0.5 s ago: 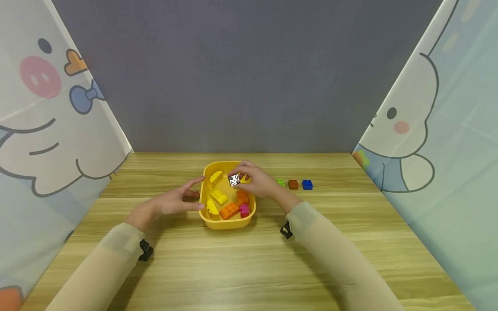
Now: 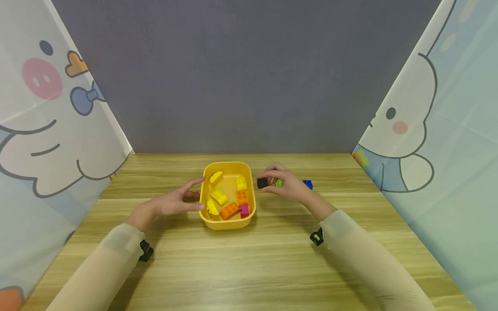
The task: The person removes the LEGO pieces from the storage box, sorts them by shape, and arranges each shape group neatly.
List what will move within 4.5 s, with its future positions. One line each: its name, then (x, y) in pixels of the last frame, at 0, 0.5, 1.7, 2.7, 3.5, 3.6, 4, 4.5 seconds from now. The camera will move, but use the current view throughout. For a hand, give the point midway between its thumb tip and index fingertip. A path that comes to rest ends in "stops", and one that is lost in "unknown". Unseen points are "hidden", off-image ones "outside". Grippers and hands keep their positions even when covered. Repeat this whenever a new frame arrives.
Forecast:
black square LEGO brick: (262, 182) (298, 176) (323, 184) stops
right hand: (259, 186) (297, 179) (325, 186) (324, 183) (266, 183) (256, 184) (234, 200) (231, 210)

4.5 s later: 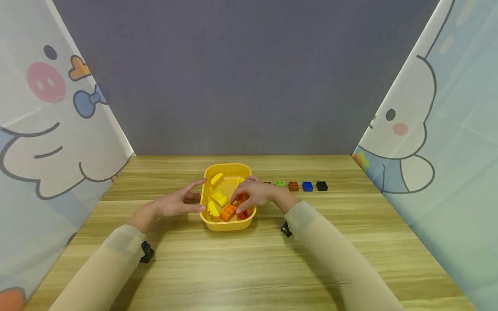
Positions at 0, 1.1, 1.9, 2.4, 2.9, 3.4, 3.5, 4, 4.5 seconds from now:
pink square LEGO brick: (244, 213) (243, 215) (242, 213) (239, 208) (239, 209) (237, 207) (236, 204) (243, 186) (267, 182)
right hand: (231, 212) (233, 216) (235, 215) (232, 208) (233, 213) (232, 205) (231, 202) (240, 183) (268, 181)

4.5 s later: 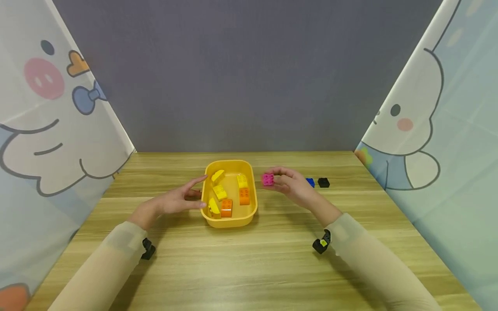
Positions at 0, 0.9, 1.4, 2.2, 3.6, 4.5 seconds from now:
pink square LEGO brick: (268, 180) (328, 171) (338, 175) (340, 182) hidden (339, 182)
right hand: (269, 178) (329, 171) (341, 176) (344, 182) (326, 174) (251, 181)

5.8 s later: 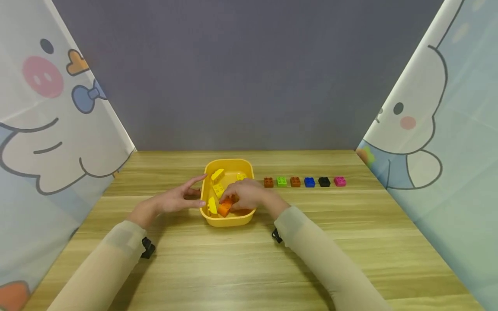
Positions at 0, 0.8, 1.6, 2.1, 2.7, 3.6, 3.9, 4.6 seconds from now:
orange rectangular LEGO brick: (225, 207) (226, 207) (224, 201) (225, 188) (265, 177) (269, 199) stops
right hand: (222, 210) (221, 210) (221, 203) (221, 191) (264, 180) (269, 201) (269, 200) (270, 197)

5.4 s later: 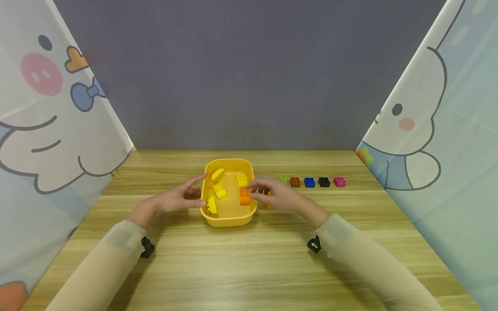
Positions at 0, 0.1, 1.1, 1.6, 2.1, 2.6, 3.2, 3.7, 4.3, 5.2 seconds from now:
yellow rectangular LEGO brick: (212, 206) (212, 206) (213, 207) (219, 207) (218, 199) (219, 189) (262, 179) (284, 186) (287, 196) (288, 199)
right hand: (247, 195) (239, 195) (210, 213) (215, 213) (213, 201) (215, 193) (258, 182) (283, 189) (285, 198) (285, 199)

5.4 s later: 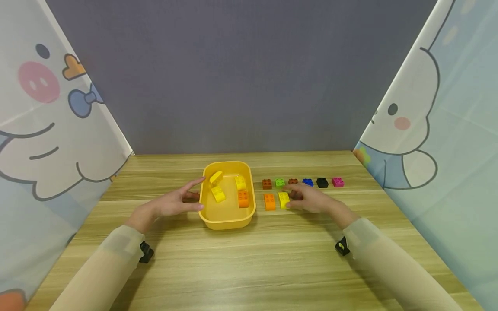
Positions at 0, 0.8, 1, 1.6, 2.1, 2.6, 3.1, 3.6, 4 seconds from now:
yellow rectangular LEGO brick: (218, 194) (218, 194) (218, 194) (218, 194) (217, 195) (221, 200) (220, 198) (218, 187) (238, 181)
right hand: (285, 198) (257, 186) (245, 182) (217, 185) (218, 199) (217, 203) (215, 200) (214, 190) (234, 184)

